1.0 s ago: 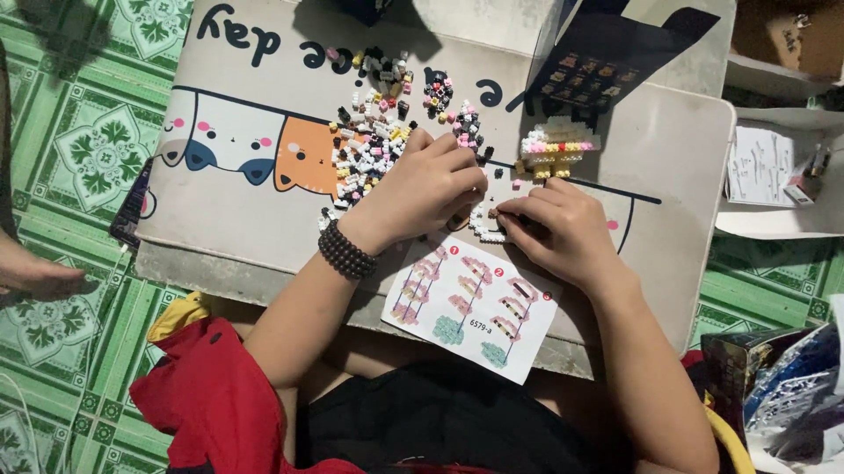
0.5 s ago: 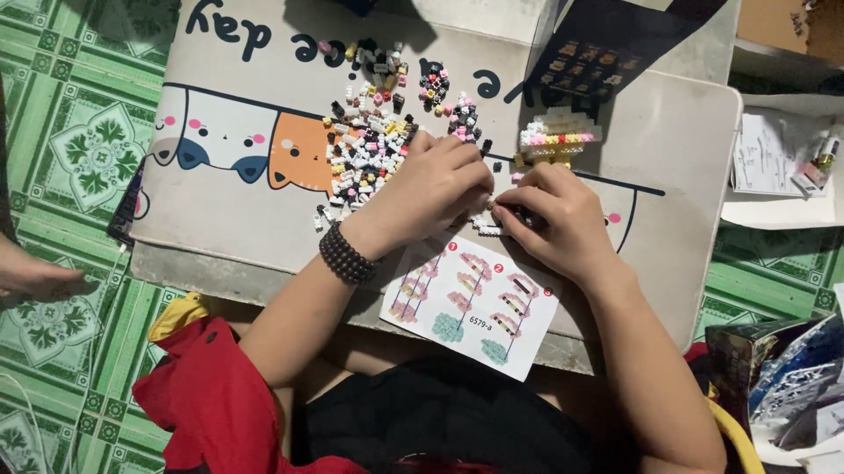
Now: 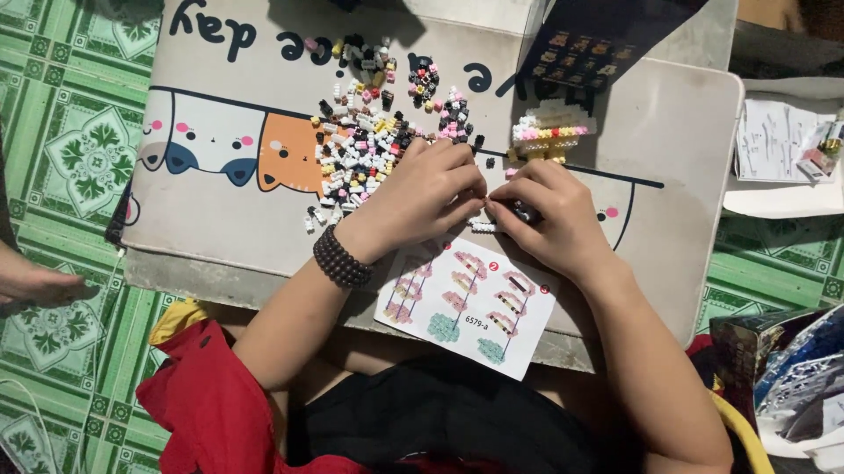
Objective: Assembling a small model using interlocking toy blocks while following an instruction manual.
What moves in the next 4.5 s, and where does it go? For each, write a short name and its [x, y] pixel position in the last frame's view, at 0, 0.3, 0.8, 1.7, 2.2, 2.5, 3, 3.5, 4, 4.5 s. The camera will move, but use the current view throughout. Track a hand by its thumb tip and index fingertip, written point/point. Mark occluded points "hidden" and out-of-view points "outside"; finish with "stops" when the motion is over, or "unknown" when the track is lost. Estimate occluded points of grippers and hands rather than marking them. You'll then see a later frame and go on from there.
left hand: [483, 203]/[475, 195] [480, 200]/[474, 194] [479, 199]/[475, 192] [472, 200]/[466, 208] [470, 206]/[466, 193] [471, 191]/[466, 190] stops

